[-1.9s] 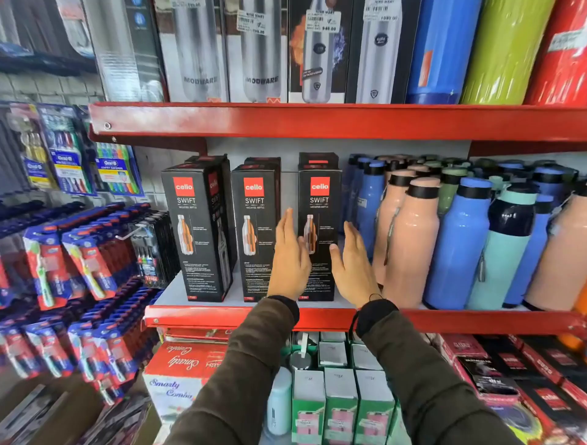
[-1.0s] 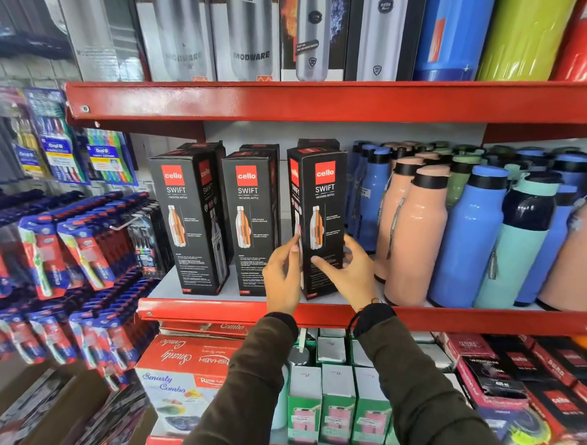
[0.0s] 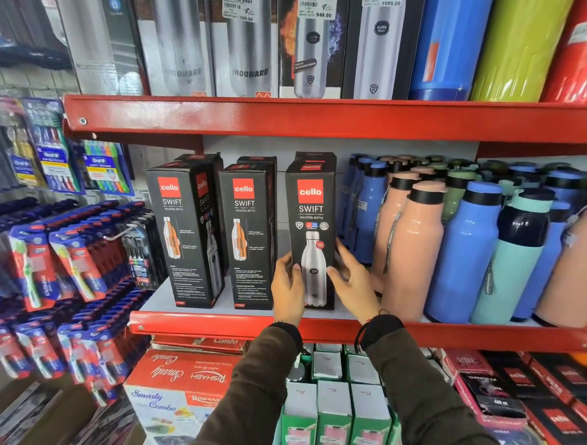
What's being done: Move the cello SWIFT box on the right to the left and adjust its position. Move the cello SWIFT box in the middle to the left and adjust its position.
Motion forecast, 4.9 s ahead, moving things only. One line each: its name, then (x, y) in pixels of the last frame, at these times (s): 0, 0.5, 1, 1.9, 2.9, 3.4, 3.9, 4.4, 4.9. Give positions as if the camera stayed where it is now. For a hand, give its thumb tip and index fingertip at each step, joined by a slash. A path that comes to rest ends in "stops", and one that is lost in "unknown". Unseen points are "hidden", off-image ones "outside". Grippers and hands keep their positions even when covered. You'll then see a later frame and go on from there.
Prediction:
left hand: (294, 267)/(291, 254) (296, 267)/(293, 255) (283, 266)/(282, 252) (204, 248)/(224, 243) (226, 258)/(233, 251) (228, 265)/(230, 254) (227, 267)/(228, 251) (184, 258)/(173, 239) (150, 254)/(170, 242)
right hand: (330, 270)/(334, 237) (331, 269)/(335, 243) (342, 262)/(337, 251) (239, 265)/(260, 245) (253, 268)/(276, 239) (263, 272)/(270, 247) (264, 272)/(271, 256) (223, 263)/(228, 251) (186, 278)/(201, 253)

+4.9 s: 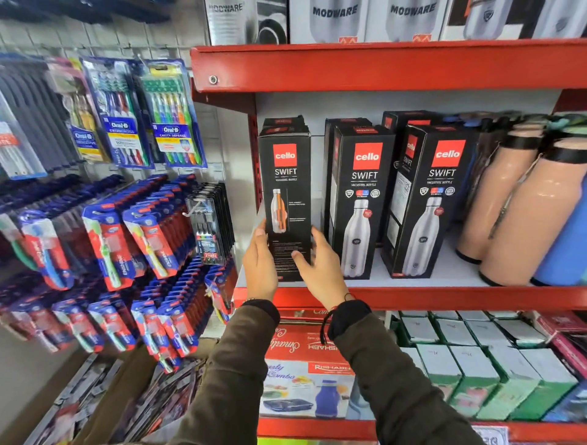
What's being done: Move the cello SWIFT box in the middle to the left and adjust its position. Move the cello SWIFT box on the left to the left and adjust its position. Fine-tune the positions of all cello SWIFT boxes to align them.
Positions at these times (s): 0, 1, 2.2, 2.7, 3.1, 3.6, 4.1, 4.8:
left hand: (260, 230)/(273, 216) (259, 227)/(263, 212) (266, 241)/(266, 231) (266, 247)/(265, 236) (324, 238)/(318, 213) (337, 231)/(331, 222) (339, 239)/(329, 230) (350, 248)/(331, 234)
right hand: (295, 253)/(304, 227) (287, 241)/(312, 205) (306, 243)/(309, 225) (308, 246)/(311, 228) (372, 242)/(388, 224) (372, 238)/(374, 226) (376, 246)/(375, 234) (392, 253)/(390, 242)

